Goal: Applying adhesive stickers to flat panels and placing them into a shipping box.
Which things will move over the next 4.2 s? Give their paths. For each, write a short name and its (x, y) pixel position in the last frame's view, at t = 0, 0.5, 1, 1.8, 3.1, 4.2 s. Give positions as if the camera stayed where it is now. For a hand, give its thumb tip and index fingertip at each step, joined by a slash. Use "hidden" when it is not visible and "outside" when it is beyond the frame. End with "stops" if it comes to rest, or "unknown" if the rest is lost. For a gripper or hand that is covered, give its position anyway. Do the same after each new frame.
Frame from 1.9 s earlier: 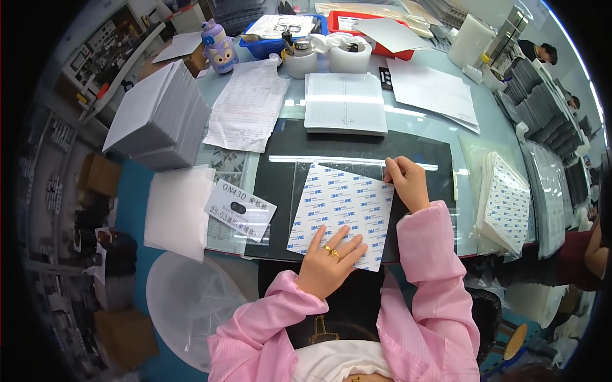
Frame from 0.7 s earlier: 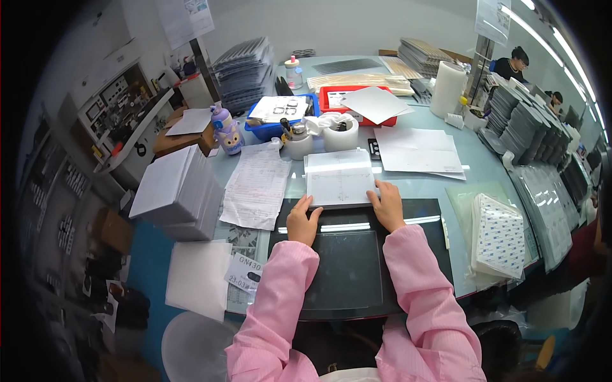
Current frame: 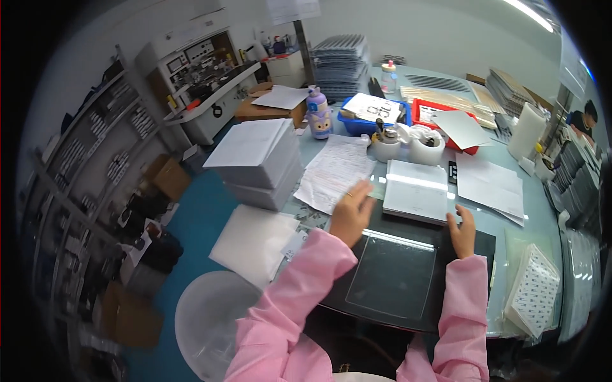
square panel with printed grid: (249, 142) (246, 142) (299, 176) (392, 278) (408, 270) (409, 272)
clear protective film: hidden hidden hidden (393, 277) (409, 269) (405, 274)
left hand: (368, 198)/(366, 186) (255, 165)/(251, 158) (311, 223)/(326, 210) (353, 297)/(356, 281) (354, 295)/(363, 299) (366, 296)/(386, 300)
right hand: (448, 216)/(457, 206) (425, 239)/(426, 231) (435, 241)/(418, 240) (439, 236)/(425, 245) (449, 235)/(443, 234) (439, 237)/(432, 239)

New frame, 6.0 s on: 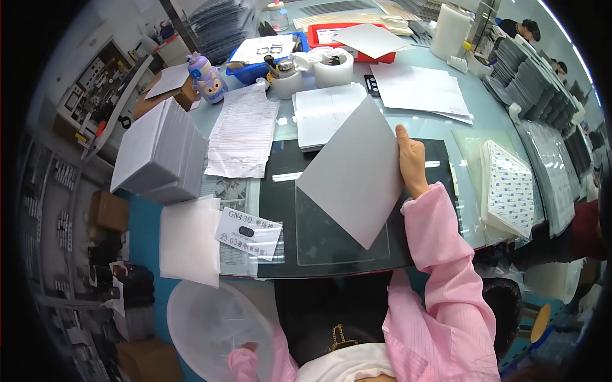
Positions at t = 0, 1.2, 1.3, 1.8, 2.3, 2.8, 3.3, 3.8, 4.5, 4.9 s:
square panel with printed grid: (354, 174) (348, 209) (347, 208) (340, 214) (368, 211) (342, 224) stops
3M adhesive sheet: (509, 188) (509, 188) (509, 188) (509, 188) (509, 188) (509, 188) (509, 188) (509, 188) (511, 187) (528, 181)
left hand: (258, 348)/(250, 342) (309, 248)/(304, 226) (313, 253)/(306, 229) (302, 255)/(300, 236) (330, 259)/(336, 240) (363, 291)/(371, 281) (358, 287)/(357, 263) (357, 288)/(360, 262) (385, 273)/(379, 238) (392, 264)/(389, 228)
right hand: (402, 125)/(401, 157) (372, 157)/(361, 164) (372, 156)/(361, 164) (373, 156)/(368, 168) (381, 145)/(354, 155) (347, 180)/(357, 178) (342, 185)/(354, 177) (391, 168)/(395, 156) (526, 187)/(534, 195) (552, 189)/(550, 192)

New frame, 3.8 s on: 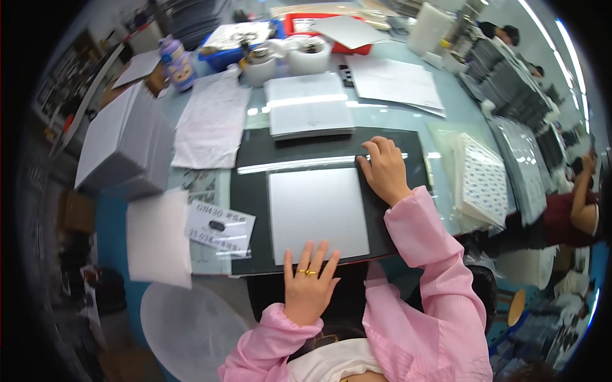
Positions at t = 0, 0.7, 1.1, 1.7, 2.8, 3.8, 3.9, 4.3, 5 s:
3M adhesive sheet: (483, 180) (482, 177) (501, 171) (367, 301) (440, 119) (335, 208) (318, 200) (324, 190) (322, 207)
translucent white release liner: hidden hidden hidden (326, 290) (204, 238) (160, 241) stops
left hand: (335, 280)/(337, 253) (363, 264)/(355, 228) (370, 254)/(365, 218) (340, 255)/(332, 225) (162, 270)/(160, 272) (299, 274)/(271, 234) (300, 263)/(279, 233) (265, 266)/(257, 257) (279, 274)/(275, 271)
right hand: (365, 157)/(369, 145) (498, 177)/(506, 185) (526, 178)/(524, 181) (368, 253)/(365, 255) (496, 137)/(487, 123) (404, 179)/(399, 165) (383, 186)/(383, 162) (362, 194)/(367, 159) (357, 211)/(362, 176)

